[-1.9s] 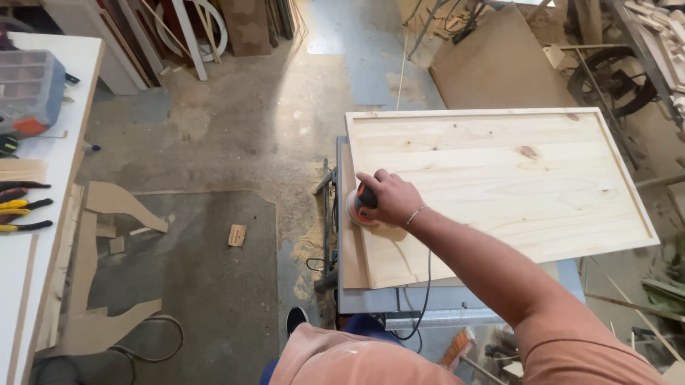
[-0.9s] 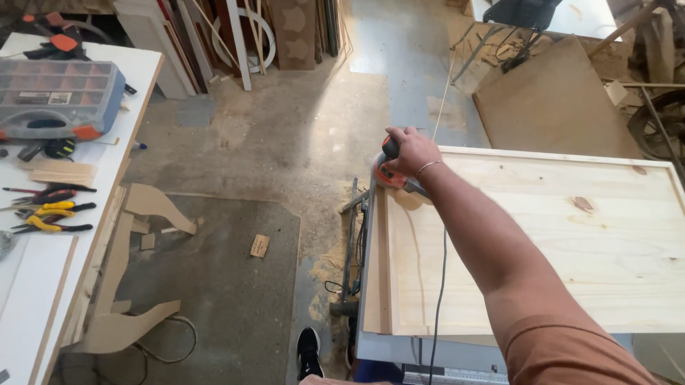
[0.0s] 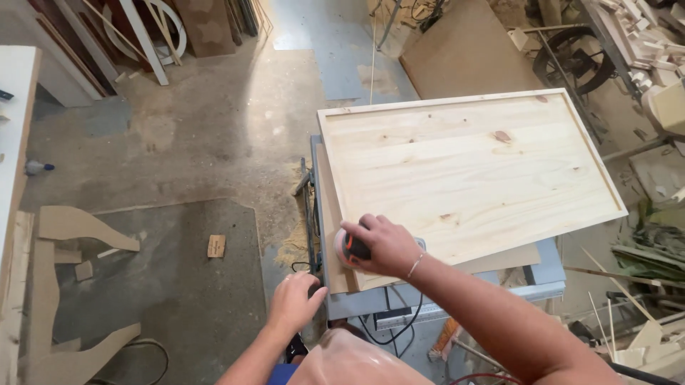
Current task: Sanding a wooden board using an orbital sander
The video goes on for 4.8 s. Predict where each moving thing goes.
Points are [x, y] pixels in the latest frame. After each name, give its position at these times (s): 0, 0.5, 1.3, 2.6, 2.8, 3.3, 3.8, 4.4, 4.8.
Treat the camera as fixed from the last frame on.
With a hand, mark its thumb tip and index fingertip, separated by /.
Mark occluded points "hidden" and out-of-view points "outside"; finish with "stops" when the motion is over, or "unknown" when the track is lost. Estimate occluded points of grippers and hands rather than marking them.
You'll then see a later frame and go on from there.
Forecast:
orange and black orbital sander: [354, 247] [347, 229] [329, 136] [363, 253] [366, 252] [358, 242] [330, 194] [329, 207] [329, 240]
left hand: [324, 290]/[315, 291] [333, 290]/[321, 264] [330, 288]/[320, 264] [327, 229]/[335, 213] [328, 207]/[341, 192] [319, 190]/[322, 184] [372, 283]/[371, 271] [351, 277]/[352, 273] [306, 279]/[299, 269]
right hand: [348, 260]/[341, 226] [344, 241]/[337, 206] [326, 140]/[321, 104] [368, 270]/[350, 236] [372, 271]/[359, 232] [362, 260]/[348, 223] [332, 206]/[323, 169] [332, 221]/[317, 185] [338, 254]/[315, 225]

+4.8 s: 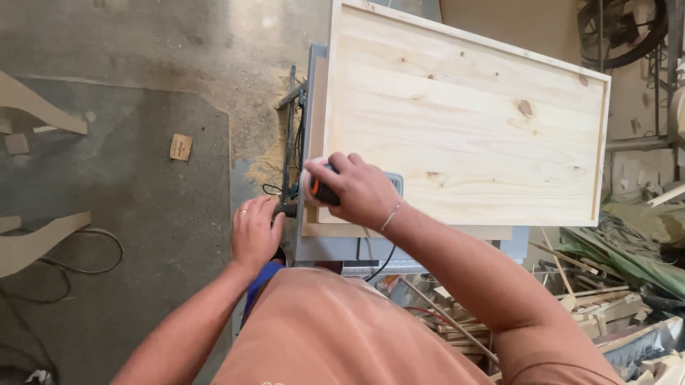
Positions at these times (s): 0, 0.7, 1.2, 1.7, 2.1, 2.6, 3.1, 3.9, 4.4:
orange and black orbital sander: [322, 185] [322, 191] [321, 201] [330, 205] [327, 166] [319, 189] [318, 188] [330, 186] [335, 123]
left hand: [284, 215]/[279, 202] [296, 201]/[304, 203] [296, 201]/[306, 215] [296, 200]/[304, 214] [297, 201]/[304, 216] [297, 201]/[304, 215] [296, 201]/[303, 215] [296, 199]/[303, 215] [330, 190]/[299, 177]
right hand: [328, 202]/[309, 164] [337, 208]/[309, 172] [336, 218]/[310, 186] [343, 222]/[315, 191] [330, 183]/[315, 140] [327, 205]/[306, 168] [324, 203]/[304, 166] [336, 204]/[320, 162] [335, 140]/[330, 91]

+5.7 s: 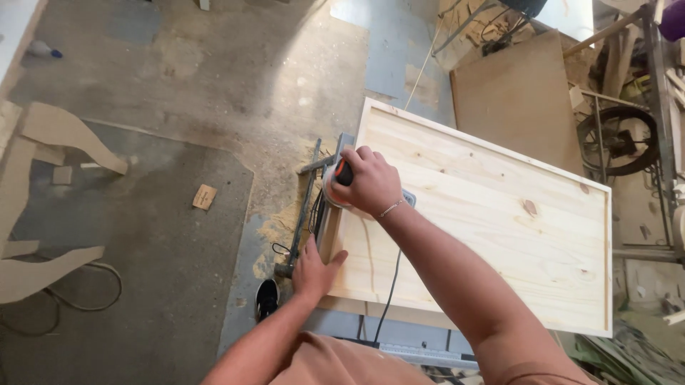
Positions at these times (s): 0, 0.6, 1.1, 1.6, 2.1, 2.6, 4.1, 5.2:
orange and black orbital sander: [342, 180] [368, 147] [361, 168] [368, 121] [361, 141] [355, 193] [353, 213] [354, 190]
left hand: [346, 253]/[312, 236] [347, 255]/[313, 238] [347, 254]/[313, 239] [343, 258]/[312, 239] [339, 277]/[310, 253] [337, 290]/[308, 261] stops
right hand: [335, 188]/[344, 156] [362, 150]/[372, 114] [356, 174]/[362, 136] [368, 122]/[373, 86] [360, 144]/[361, 106] [355, 203]/[352, 163] [350, 221]/[353, 179] [352, 197]/[351, 156]

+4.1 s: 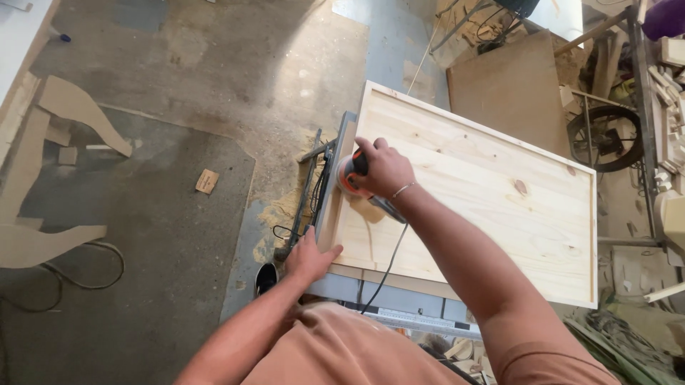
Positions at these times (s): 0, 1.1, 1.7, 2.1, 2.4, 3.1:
orange and black orbital sander: [356, 173] [358, 152] [350, 180] [353, 200] [351, 175] [367, 101]
right hand: [354, 181]/[357, 142] [356, 158]/[356, 120] [351, 194]/[349, 154] [355, 212]/[359, 173] [351, 187]/[351, 147] [363, 105]/[371, 64]

